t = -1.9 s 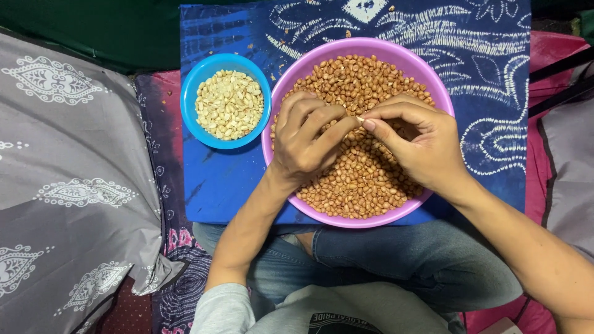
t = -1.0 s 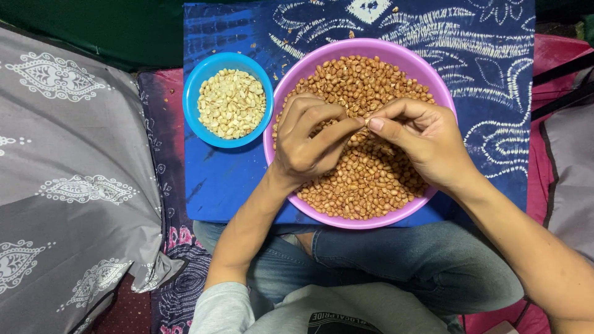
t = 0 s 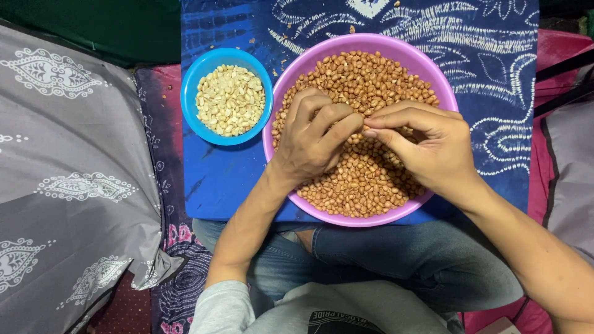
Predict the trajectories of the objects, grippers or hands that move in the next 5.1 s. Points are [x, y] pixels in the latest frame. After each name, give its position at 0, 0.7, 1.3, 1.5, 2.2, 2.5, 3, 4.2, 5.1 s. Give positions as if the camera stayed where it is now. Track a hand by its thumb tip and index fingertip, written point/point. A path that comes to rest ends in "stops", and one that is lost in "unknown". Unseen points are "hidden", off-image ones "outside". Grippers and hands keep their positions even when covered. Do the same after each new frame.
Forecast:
peanut: [366, 128] [366, 131] [361, 132] [366, 128] [366, 123] [365, 126] [361, 122] [356, 120] [362, 118]
left hand: [352, 126]/[367, 115] [362, 134]/[359, 121] [361, 133]/[353, 125] [358, 132]/[350, 123] [359, 130]/[361, 118] [356, 127]/[358, 118] [356, 122]/[356, 115] [349, 122]/[353, 123] [354, 119]/[358, 115]

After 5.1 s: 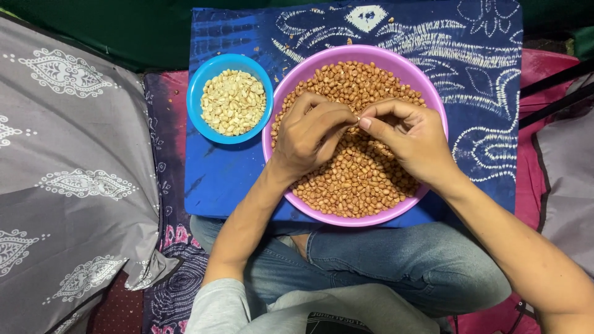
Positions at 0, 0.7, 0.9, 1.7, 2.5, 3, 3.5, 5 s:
peanut: [358, 120] [357, 117] [357, 118] [358, 125] [358, 130] [361, 136] stops
left hand: [351, 120]/[354, 116] [351, 120]/[350, 108] [347, 122]/[352, 114] [349, 125]/[353, 119] [350, 132]/[352, 120] [351, 133]/[357, 126] [347, 131]/[363, 128] [354, 139]/[359, 129]
right hand: [366, 127]/[364, 124] [366, 121]/[362, 119] [366, 122]/[361, 120] [361, 131]/[364, 121] [360, 133]/[366, 128] [363, 136]/[368, 134] [365, 135]/[368, 133] [366, 144]/[369, 136]

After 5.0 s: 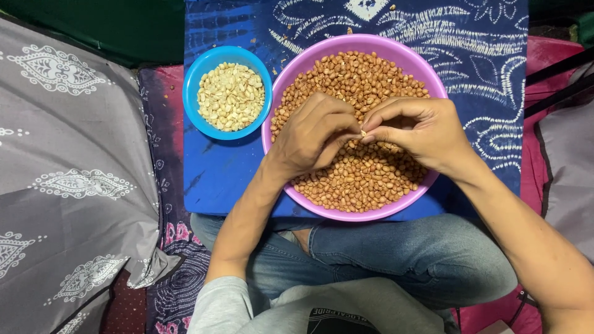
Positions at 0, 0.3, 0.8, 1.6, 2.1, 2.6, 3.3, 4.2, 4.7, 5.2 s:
right hand: [366, 138]/[369, 130] [364, 135]/[368, 128] [364, 134]/[367, 132] [369, 135]/[379, 125] [366, 133]/[367, 132] [367, 132]/[370, 128] [366, 133]/[369, 126] [374, 125]/[376, 117] [375, 126]/[377, 117] [369, 136]/[367, 123]

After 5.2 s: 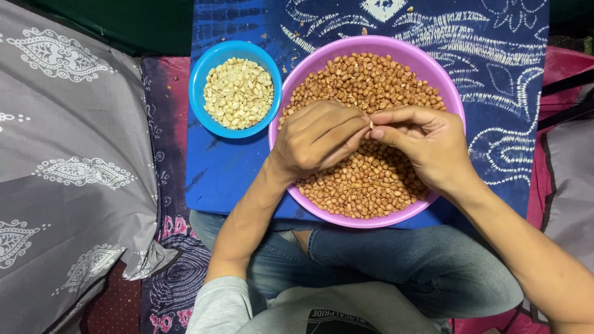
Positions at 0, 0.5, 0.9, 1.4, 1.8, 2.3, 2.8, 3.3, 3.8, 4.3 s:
right hand: [380, 137]/[378, 124] [375, 131]/[377, 123] [375, 129]/[377, 122] [370, 130]/[373, 125] [378, 130]/[381, 118] [372, 124]/[373, 120] [383, 123]/[382, 112] [380, 127]/[377, 120] [378, 131]/[377, 124] [378, 131]/[373, 128]

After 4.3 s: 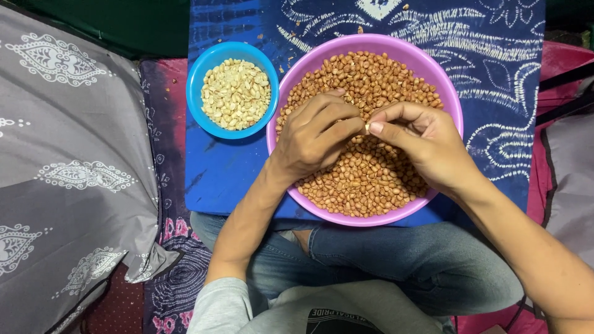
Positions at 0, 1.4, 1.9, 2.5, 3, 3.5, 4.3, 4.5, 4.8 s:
left hand: [358, 130]/[367, 121] [344, 111]/[359, 105] [350, 147]/[346, 122] [339, 131]/[338, 118] [353, 134]/[345, 115] [333, 134]/[333, 105] [268, 115]/[254, 92] [238, 99]/[222, 83] [240, 95]/[214, 82]
right hand: [376, 131]/[371, 127] [362, 142]/[355, 132] [358, 142]/[358, 134] [375, 131]/[354, 125] [368, 133]/[356, 117] [340, 144]/[331, 127] [271, 116]/[265, 113] [246, 95]/[243, 94] [249, 93]/[246, 89]

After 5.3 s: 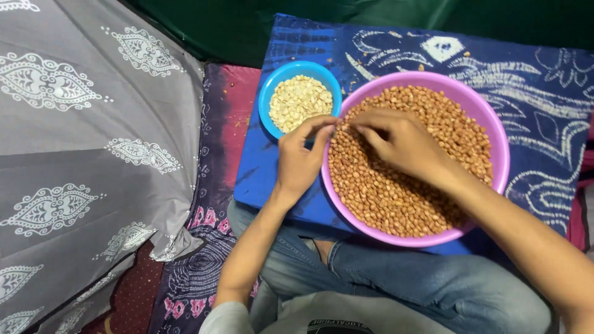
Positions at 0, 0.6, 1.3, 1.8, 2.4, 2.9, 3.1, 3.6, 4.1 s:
left hand: [332, 127]/[338, 119] [393, 143]/[402, 113] [384, 141]/[390, 115] [378, 148]/[393, 122] [396, 153]/[416, 140] [401, 155]/[414, 146] [402, 153]/[412, 146] [401, 153]/[415, 139] [409, 157]/[419, 145]
right hand: [364, 130]/[351, 125] [469, 153]/[456, 116] [423, 179]/[407, 157] [451, 154]/[432, 136] [420, 175]/[415, 147] [420, 168]/[413, 157] [434, 154]/[421, 145] [424, 169]/[412, 144] [424, 162]/[421, 132]

